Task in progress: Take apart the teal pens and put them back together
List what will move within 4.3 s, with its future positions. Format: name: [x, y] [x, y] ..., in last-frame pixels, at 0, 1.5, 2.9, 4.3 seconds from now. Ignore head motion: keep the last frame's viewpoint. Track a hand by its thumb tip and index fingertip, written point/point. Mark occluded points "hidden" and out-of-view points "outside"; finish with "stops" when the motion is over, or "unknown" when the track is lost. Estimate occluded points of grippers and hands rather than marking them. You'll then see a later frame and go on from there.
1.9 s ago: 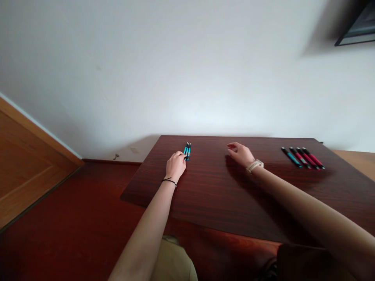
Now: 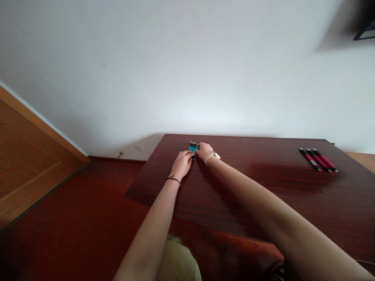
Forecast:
red pen: [310, 159] hidden [197, 151] [197, 149]
red pen: [318, 160] [318, 160] [318, 160] [308, 156]

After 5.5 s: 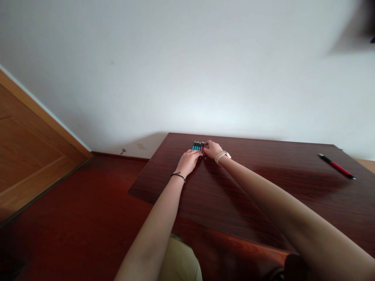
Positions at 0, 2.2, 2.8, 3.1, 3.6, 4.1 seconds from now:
red pen: [337, 166] hidden [209, 151] [204, 150] stops
left hand: [197, 157]/[204, 155] [196, 156]/[204, 154] [197, 157]/[204, 155] [200, 158]/[204, 155] [202, 158]/[204, 155] [210, 164]/[214, 162]

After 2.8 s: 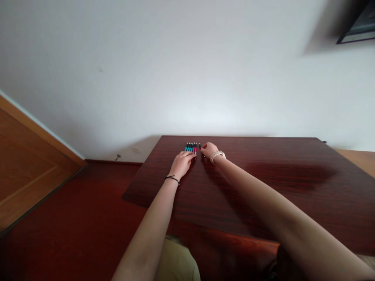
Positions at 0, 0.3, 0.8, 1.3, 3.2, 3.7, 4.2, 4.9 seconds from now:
smartphone with white cable: hidden hidden hidden hidden hidden outside [355, 202] [330, 203]
left hand: [190, 159]/[197, 156] [193, 159]/[197, 156] [195, 159]/[196, 156] [202, 165]/[206, 162] [253, 218]/[256, 200] stops
right hand: [201, 150]/[202, 150] [197, 152]/[198, 150] [197, 159]/[195, 155] [217, 179]/[211, 173] unknown

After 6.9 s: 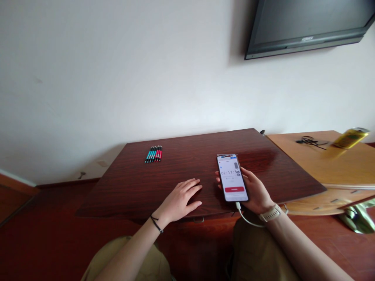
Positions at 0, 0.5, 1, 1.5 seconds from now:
left hand: [200, 202]/[203, 188] [209, 175]/[214, 159] [214, 176]/[225, 167] [210, 184]/[218, 169]

